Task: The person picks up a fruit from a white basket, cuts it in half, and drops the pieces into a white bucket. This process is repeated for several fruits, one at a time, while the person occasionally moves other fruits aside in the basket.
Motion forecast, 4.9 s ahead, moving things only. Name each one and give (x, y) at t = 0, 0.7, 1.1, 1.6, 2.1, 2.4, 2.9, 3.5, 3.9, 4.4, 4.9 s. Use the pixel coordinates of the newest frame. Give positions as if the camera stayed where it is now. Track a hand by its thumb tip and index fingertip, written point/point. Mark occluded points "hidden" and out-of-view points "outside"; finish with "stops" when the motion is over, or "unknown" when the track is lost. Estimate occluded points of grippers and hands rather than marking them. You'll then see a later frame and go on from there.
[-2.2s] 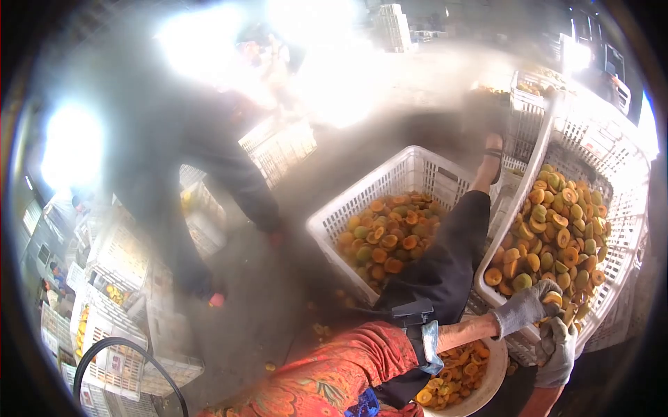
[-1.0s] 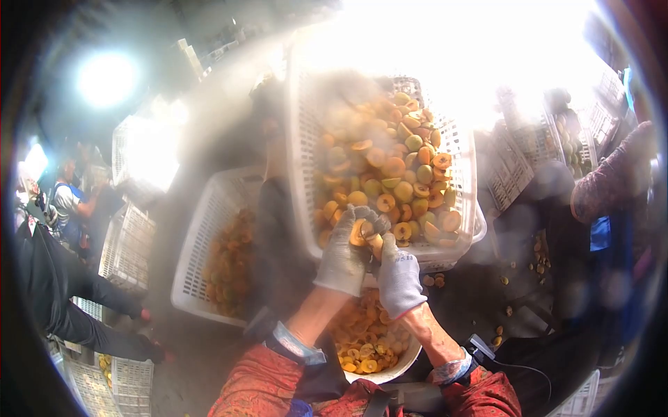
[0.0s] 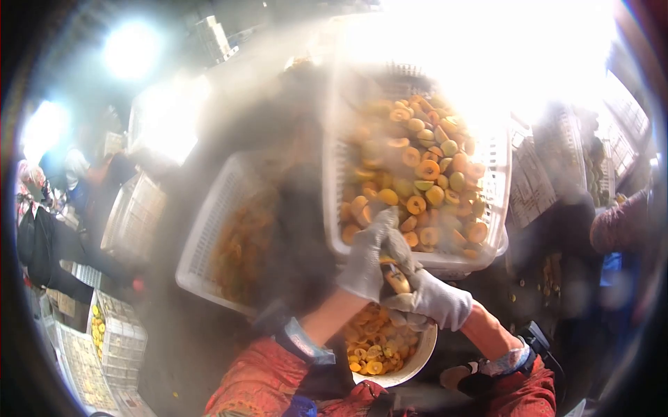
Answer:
wooden-handled pitting knife: (396, 278) (442, 259) (419, 248) (392, 234) (380, 240) (377, 251) (379, 251) (382, 277) (405, 296) (400, 276) (393, 251)
yellow peach half: (386, 261) (248, 188) hidden hidden hidden hidden hidden hidden hidden hidden hidden
yellow peach half: hidden hidden hidden hidden (363, 229) (359, 231) (367, 238) (384, 266) (395, 286) (202, 208) hidden
left hand: (388, 216)/(395, 241) (232, 183)/(264, 158) (365, 201)/(387, 207) (358, 229)/(371, 228) (346, 207)/(353, 206) (346, 199)/(362, 208) (346, 202)/(364, 206) (364, 209)/(365, 242) (402, 237)/(391, 260) (202, 204)/(232, 170) (383, 219)/(406, 223)
right hand: (390, 305)/(389, 300) (438, 278)/(436, 271) (434, 229)/(434, 218) (399, 226)/(394, 223) (387, 252)/(379, 233) (380, 264)/(382, 246) (383, 264)/(384, 245) (375, 288)/(380, 278) (408, 317)/(407, 305) (454, 242)/(455, 234) (404, 252)/(404, 235)

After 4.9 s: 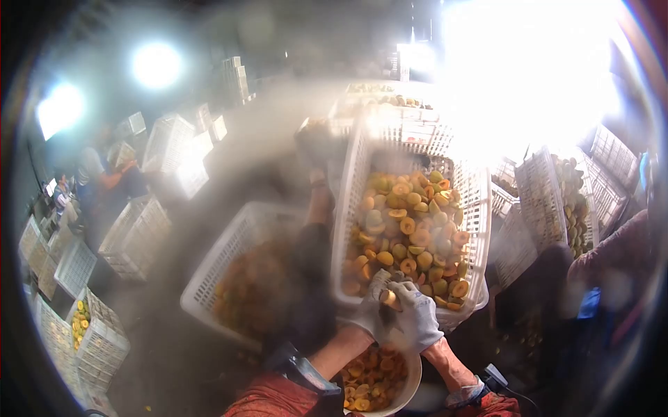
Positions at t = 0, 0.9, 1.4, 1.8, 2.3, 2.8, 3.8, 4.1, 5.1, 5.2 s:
wooden-handled pitting knife: (387, 298) (372, 301) (376, 307) (375, 306) (388, 314) (390, 336) (394, 301) (395, 290) (362, 314) (358, 319)
yellow peach half: hidden (368, 286) (371, 290) (375, 291) (382, 297) hidden hidden hidden hidden hidden
yellow peach half: hidden hidden hidden hidden hidden hidden (408, 268) (388, 281) (356, 284) (354, 285)
left hand: (380, 274)/(399, 278) (354, 258)/(376, 273) (356, 258)/(381, 281) (366, 260)/(387, 285) (378, 257)/(395, 270) (384, 277)/(387, 297) (350, 268)/(359, 264) (376, 281)/(388, 284) (342, 256)/(365, 265) (340, 256)/(364, 266)
right hand: (396, 299)/(397, 286) (371, 314)/(379, 303) (373, 316)/(381, 295) (372, 312)/(377, 301) (382, 325)/(384, 321) (383, 351)/(376, 346) (405, 271)/(407, 270) (389, 302)/(388, 295) (360, 328)/(365, 313) (356, 330)/(361, 313)

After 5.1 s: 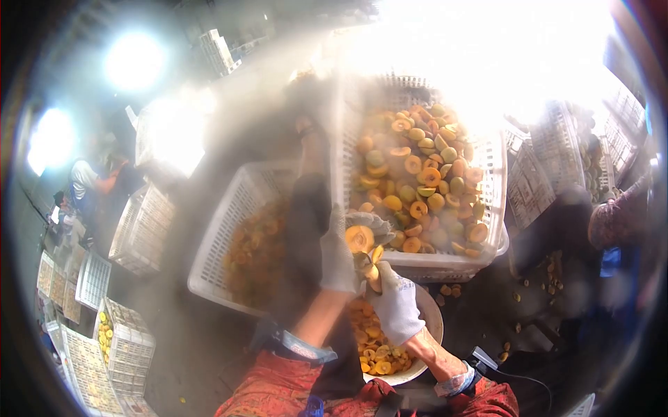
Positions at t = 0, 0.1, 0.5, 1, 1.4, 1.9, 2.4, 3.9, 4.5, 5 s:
wooden-handled pitting knife: (371, 272) (367, 278) (381, 258) (377, 264) (381, 276) (386, 289) (402, 296) hidden hidden (386, 243)
yellow peach half: (359, 239) (356, 240) (367, 244) (367, 250) (365, 259) (350, 254) (336, 249) hidden hidden hidden
yellow peach half: hidden hidden hidden hidden hidden hidden hidden hidden (412, 210) (366, 235)
left hand: (338, 208)/(367, 215) (335, 208)/(366, 216) (350, 213)/(372, 214) (350, 213)/(382, 238) (346, 215)/(376, 233) (375, 227)/(396, 246) (349, 234)/(345, 235) (348, 221)/(357, 220) (366, 229)/(380, 226) (359, 217)/(369, 212)
right hand: (370, 288)/(374, 270) (366, 292)/(369, 272) (379, 276)/(387, 252) (377, 284)/(383, 269) (370, 293)/(370, 290) (377, 313)/(376, 302) (411, 314)/(407, 306) (396, 237)/(394, 229) (404, 219)/(407, 209) (387, 256)/(390, 240)

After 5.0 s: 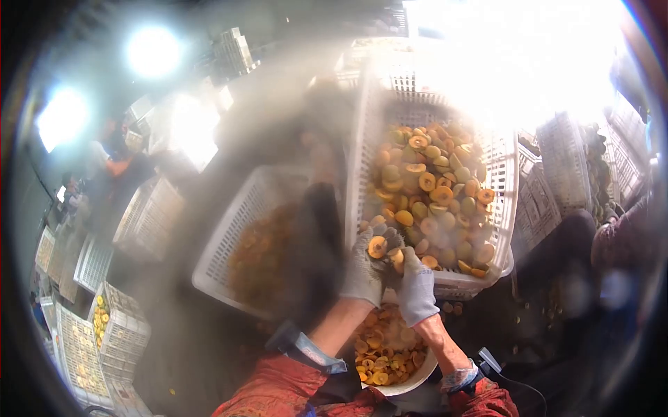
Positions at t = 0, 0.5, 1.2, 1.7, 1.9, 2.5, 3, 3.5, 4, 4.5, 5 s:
wooden-handled pitting knife: (397, 256) (393, 258) (407, 284) (406, 304) (411, 309) hidden hidden hidden hidden hidden (390, 256)
yellow peach half: (378, 247) (381, 247) (388, 275) (392, 296) (394, 305) hidden hidden hidden hidden hidden hidden
left hand: (373, 229)/(382, 225) (376, 234)/(388, 232) (401, 250)/(414, 248) (391, 242)/(391, 274) (389, 245)/(388, 273) (330, 217)/(355, 208) (378, 238)/(392, 235) (386, 244)/(397, 240) (379, 245)/(389, 240) (378, 242)/(392, 239) (345, 225)/(365, 220)
right hand: (396, 269)/(401, 254) (389, 268)/(396, 259) (396, 306)/(394, 298) (399, 321)/(393, 311) (406, 318)/(401, 307) (458, 215)/(458, 210) (446, 221)/(451, 222) (410, 230)/(409, 237) (408, 225)/(408, 226) (377, 261)/(384, 257) (393, 265)/(393, 249)

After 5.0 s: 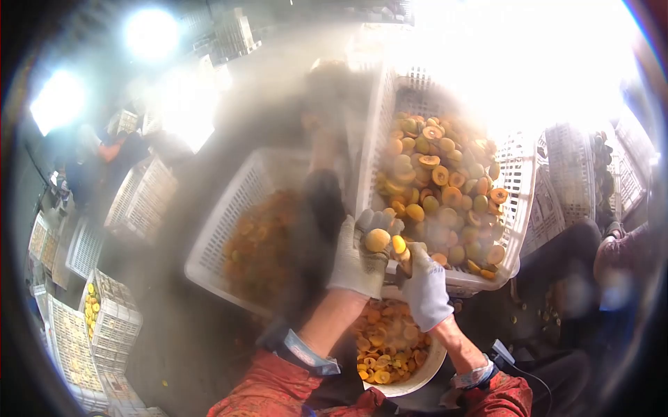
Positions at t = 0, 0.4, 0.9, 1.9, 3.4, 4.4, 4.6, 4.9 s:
wooden-handled pitting knife: (404, 255) (436, 237) (400, 273) hidden hidden (407, 259) (390, 271) (389, 291)
yellow peach half: (377, 240) (426, 232) (384, 236) (375, 229) hidden hidden hidden hidden
yellow peach half: hidden hidden hidden hidden hidden (402, 251) (392, 262) (376, 278)
left hand: (358, 220)/(380, 215) (407, 234)/(420, 241) (370, 220)/(386, 217) (365, 209)/(383, 212) (392, 227)/(397, 233) (387, 221)/(401, 227) (369, 218)/(391, 246) (370, 230)/(372, 253)
right hand: (407, 265)/(408, 248) (417, 246)/(413, 232) (395, 295)/(385, 283) (417, 247)/(410, 242) (399, 265)/(388, 259) (400, 268)/(393, 263) (380, 285)/(381, 276) (384, 311)/(376, 297)

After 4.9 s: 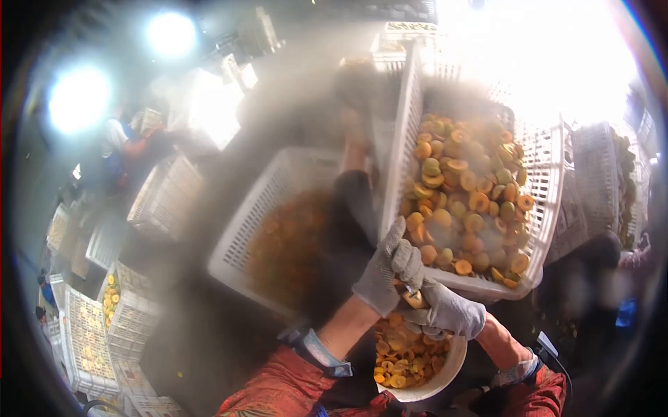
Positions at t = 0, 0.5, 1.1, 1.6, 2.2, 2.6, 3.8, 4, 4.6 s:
wooden-handled pitting knife: (413, 298) (447, 281) hidden hidden (427, 253) (414, 262) (436, 284) (438, 283) (442, 280)
yellow peach half: (401, 285) (277, 203) hidden hidden hidden hidden hidden hidden hidden
yellow peach half: hidden hidden hidden hidden (385, 236) (402, 248) (430, 266) (431, 275) (434, 273)
left hand: (398, 235)/(398, 258) (255, 207)/(298, 178) (398, 238)/(407, 231) (402, 236)/(411, 231) (376, 220)/(396, 220) (388, 220)/(416, 227) (425, 243)/(444, 256) (434, 246)/(450, 267) (424, 237)/(440, 270)
right hand: (407, 318)/(400, 303) (448, 296)/(447, 290) (425, 199)/(425, 189) (439, 187)/(438, 183) (428, 263)/(433, 240) (418, 273)/(423, 254) (418, 298)/(421, 300) (429, 286)/(429, 279) (437, 296)/(435, 285)

